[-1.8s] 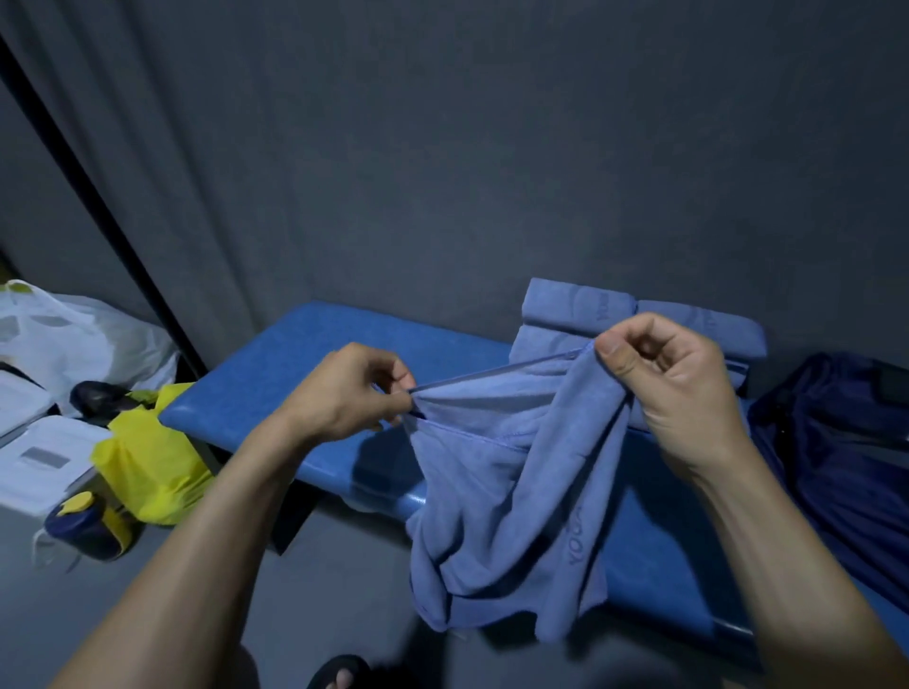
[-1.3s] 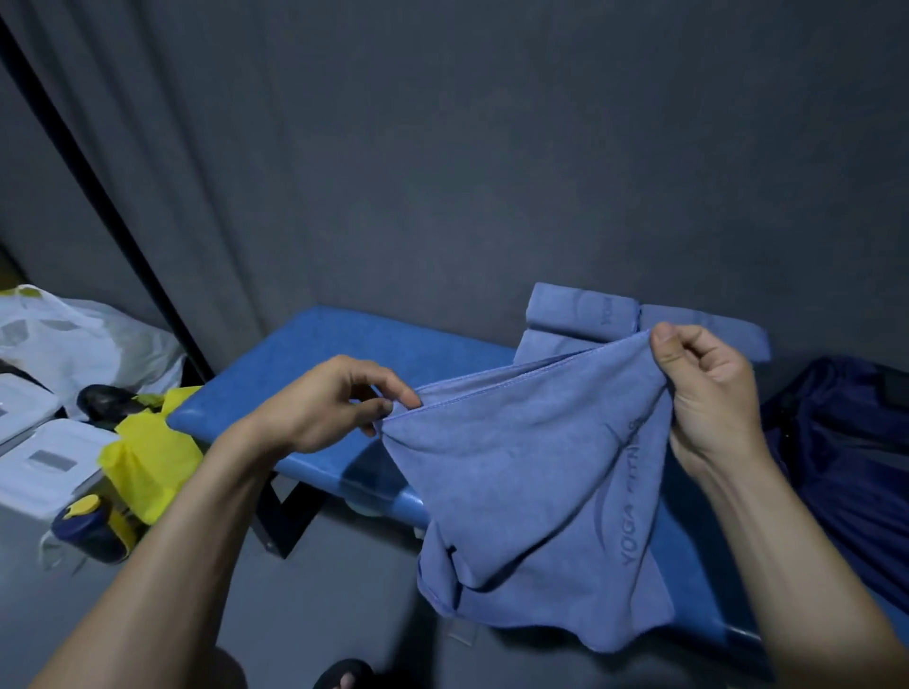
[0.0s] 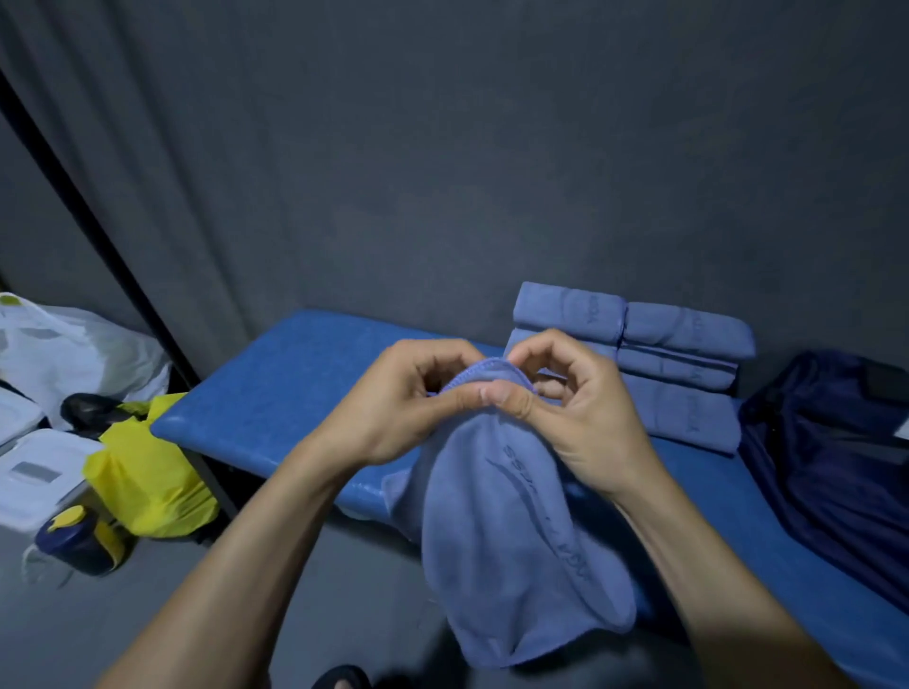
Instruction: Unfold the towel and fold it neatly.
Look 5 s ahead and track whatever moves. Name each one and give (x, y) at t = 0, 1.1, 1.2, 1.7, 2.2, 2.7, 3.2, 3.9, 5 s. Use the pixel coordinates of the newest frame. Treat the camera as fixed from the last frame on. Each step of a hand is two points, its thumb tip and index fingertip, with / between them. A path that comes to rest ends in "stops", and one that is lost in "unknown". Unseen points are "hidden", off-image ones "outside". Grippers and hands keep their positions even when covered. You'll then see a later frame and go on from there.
blue-purple Yoga Fitness towel: (504, 519) (443, 495) (439, 487) (427, 471) (421, 454) (412, 451) (444, 442) (526, 512) (457, 463)
left hand: (496, 387)/(490, 396) (455, 358)/(464, 355) (442, 348)/(452, 345) (406, 317)/(415, 310) (382, 302)/(392, 297) (373, 286)/(380, 285) (337, 297)/(343, 295) (394, 408)/(397, 401) (313, 378)/(319, 374)
right hand: (488, 389)/(512, 381) (483, 409)/(506, 439) (488, 408)/(493, 430) (465, 451)/(517, 470) (496, 449)/(502, 445) (466, 497)/(501, 504) (592, 398)/(595, 408) (706, 411)/(669, 416) (581, 344)/(574, 343)

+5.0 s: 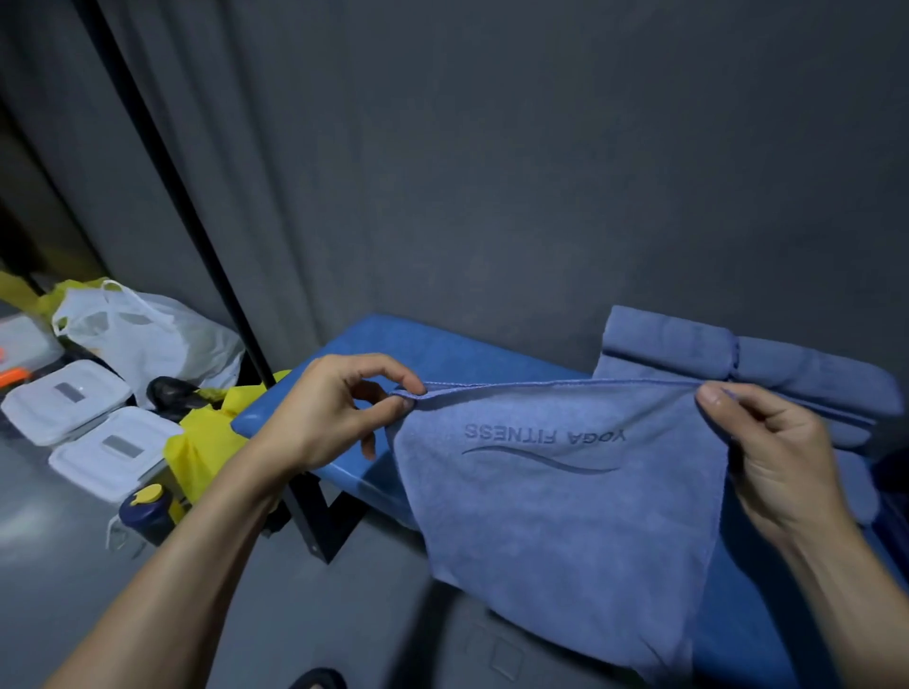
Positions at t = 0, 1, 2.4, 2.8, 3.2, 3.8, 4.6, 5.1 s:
blue-purple Yoga Fitness towel: (561, 511) (563, 511) (432, 370) (456, 485) (464, 456) (473, 448) (449, 458) (443, 455)
left hand: (405, 400)/(412, 396) (404, 403)/(397, 397) (307, 395)/(304, 398) (313, 509)/(313, 504) (360, 399)/(358, 403) (485, 423)/(495, 381) (463, 466)/(491, 465) (460, 460)/(493, 463)
right hand: (722, 396)/(698, 388) (721, 395)/(725, 367) (565, 391)/(560, 399) (574, 534)/(589, 545) (579, 414)/(574, 418) (538, 408)/(533, 409) (570, 442)/(556, 442) (542, 444)/(557, 447)

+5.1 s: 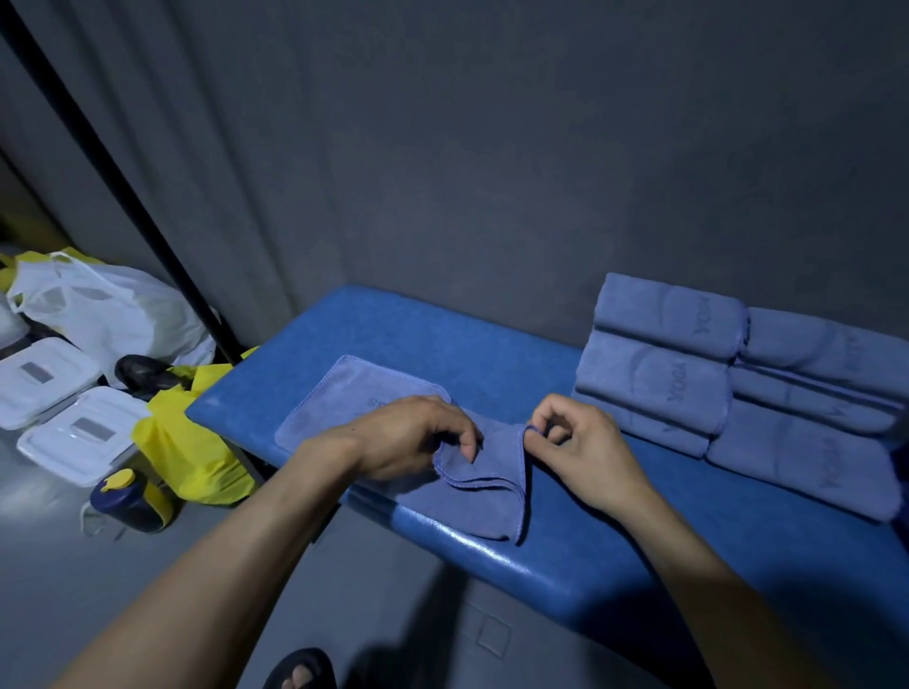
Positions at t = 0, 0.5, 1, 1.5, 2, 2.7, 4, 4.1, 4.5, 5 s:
left hand: (432, 456)/(468, 458) (454, 453)/(477, 446) (485, 433)/(490, 429) (485, 430)/(489, 426) (486, 431)/(488, 426) (510, 429)/(498, 429) (367, 369)/(371, 364) (364, 373)/(369, 367) (351, 372)/(374, 357) (323, 381)/(332, 382)
right hand: (524, 436)/(540, 441) (544, 427)/(542, 428) (526, 448)/(528, 426) (506, 462)/(526, 420) (532, 466)/(545, 415) (513, 426)/(521, 436) (520, 424)/(524, 437) (513, 434)/(518, 443) (505, 460)/(502, 463) (518, 433)/(528, 449)

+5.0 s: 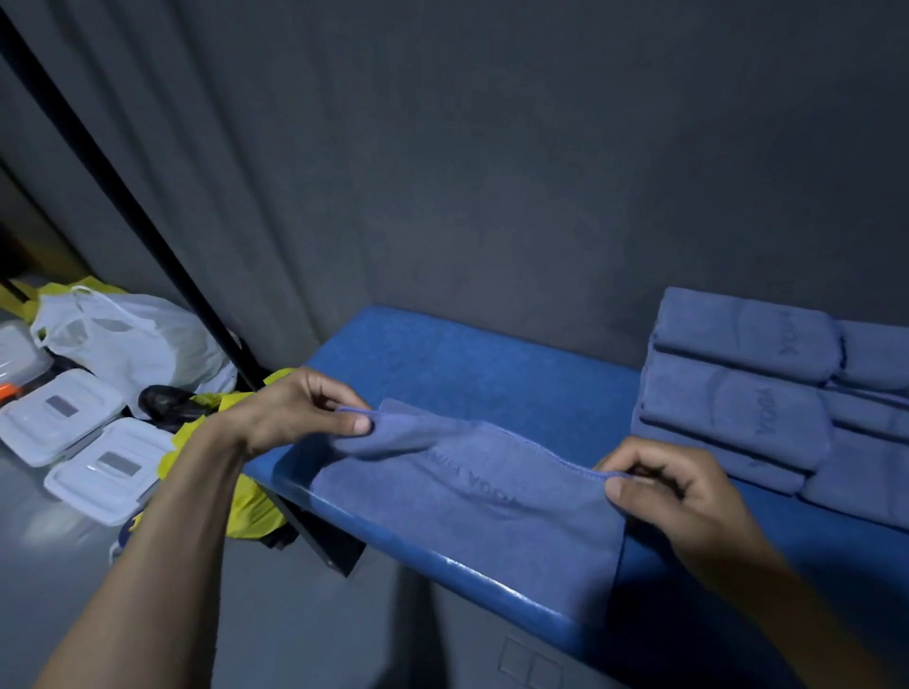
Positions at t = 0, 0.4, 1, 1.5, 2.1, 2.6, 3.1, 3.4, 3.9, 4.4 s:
blue-purple Yoga Fitness towel: (476, 504) (468, 497) (468, 495) (471, 499) (469, 500) (470, 499) (470, 501) (469, 500) (468, 502) (509, 456)
left hand: (368, 429)/(372, 423) (393, 398)/(384, 412) (389, 386)/(389, 393) (391, 393)/(382, 402) (391, 395)/(389, 408) (386, 389)/(393, 395) (382, 397)/(365, 414) (389, 395)/(386, 405) (388, 403)/(383, 400) (348, 400)/(357, 403)
right hand: (596, 484)/(608, 503) (610, 463)/(613, 489) (616, 465)/(622, 480) (613, 472)/(621, 486) (612, 470)/(623, 487) (615, 470)/(627, 491) (614, 473)/(620, 493) (619, 477)/(625, 492) (606, 480)/(622, 490) (686, 405)/(699, 408)

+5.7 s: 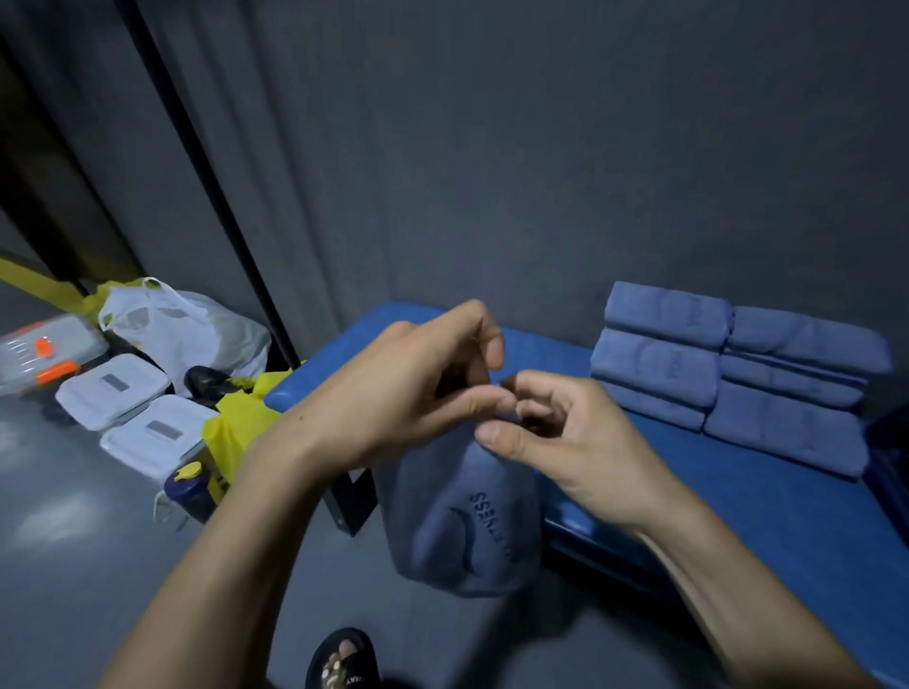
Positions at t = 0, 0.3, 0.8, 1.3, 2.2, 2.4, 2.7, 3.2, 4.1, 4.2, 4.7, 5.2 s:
blue-purple Yoga Fitness towel: (462, 504) (488, 489) (452, 424) (422, 248) (457, 411) (459, 410) (461, 411) (468, 421) stops
left hand: (513, 396)/(492, 370) (456, 434)/(443, 422) (394, 341)/(385, 360) (368, 226)/(365, 219) (434, 505)/(432, 485) (455, 445)/(457, 428) (502, 440)/(508, 432) (478, 347)/(471, 353) (493, 332)/(491, 342) (493, 343)/(495, 335) (492, 338)/(495, 338) (496, 334)/(495, 331)
right hand: (476, 429)/(483, 419) (503, 398)/(503, 402) (541, 366)/(548, 388) (485, 205)/(484, 205) (535, 475)/(525, 470) (534, 476)/(520, 471) (519, 459)/(529, 465) (512, 442)/(533, 451) (509, 449)/(548, 458) (512, 453)/(547, 462) (511, 446)/(534, 453) (518, 444)/(538, 465)

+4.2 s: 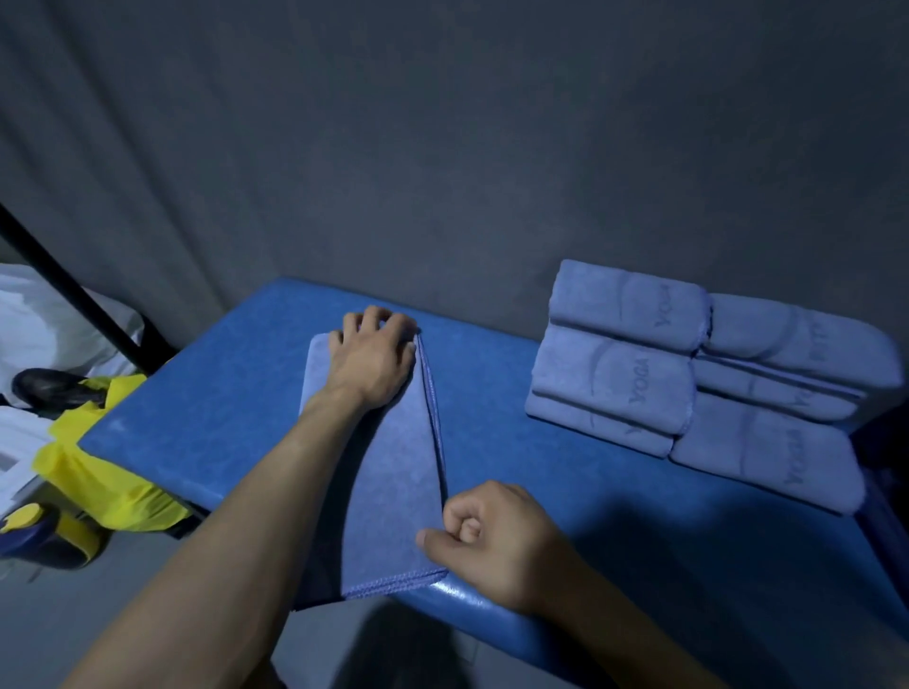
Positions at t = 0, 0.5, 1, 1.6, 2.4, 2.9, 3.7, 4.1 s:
blue-purple Yoga Fitness towel: (379, 462) (380, 463) (379, 462) (394, 456) (383, 461) (386, 461) (374, 480) (382, 461)
left hand: (408, 342)/(411, 330) (408, 336)/(411, 333) (411, 330)/(410, 325) (435, 314)/(434, 315) (381, 379)/(390, 361) (310, 591)/(365, 498) (315, 584)/(324, 569) (323, 486)/(308, 521)
right hand: (424, 531)/(475, 532) (425, 515)/(458, 516) (435, 510)/(463, 534) (426, 528)/(466, 539) (410, 545)/(405, 464) (405, 591)/(403, 515) (441, 556)/(436, 550) (443, 480)/(483, 513)

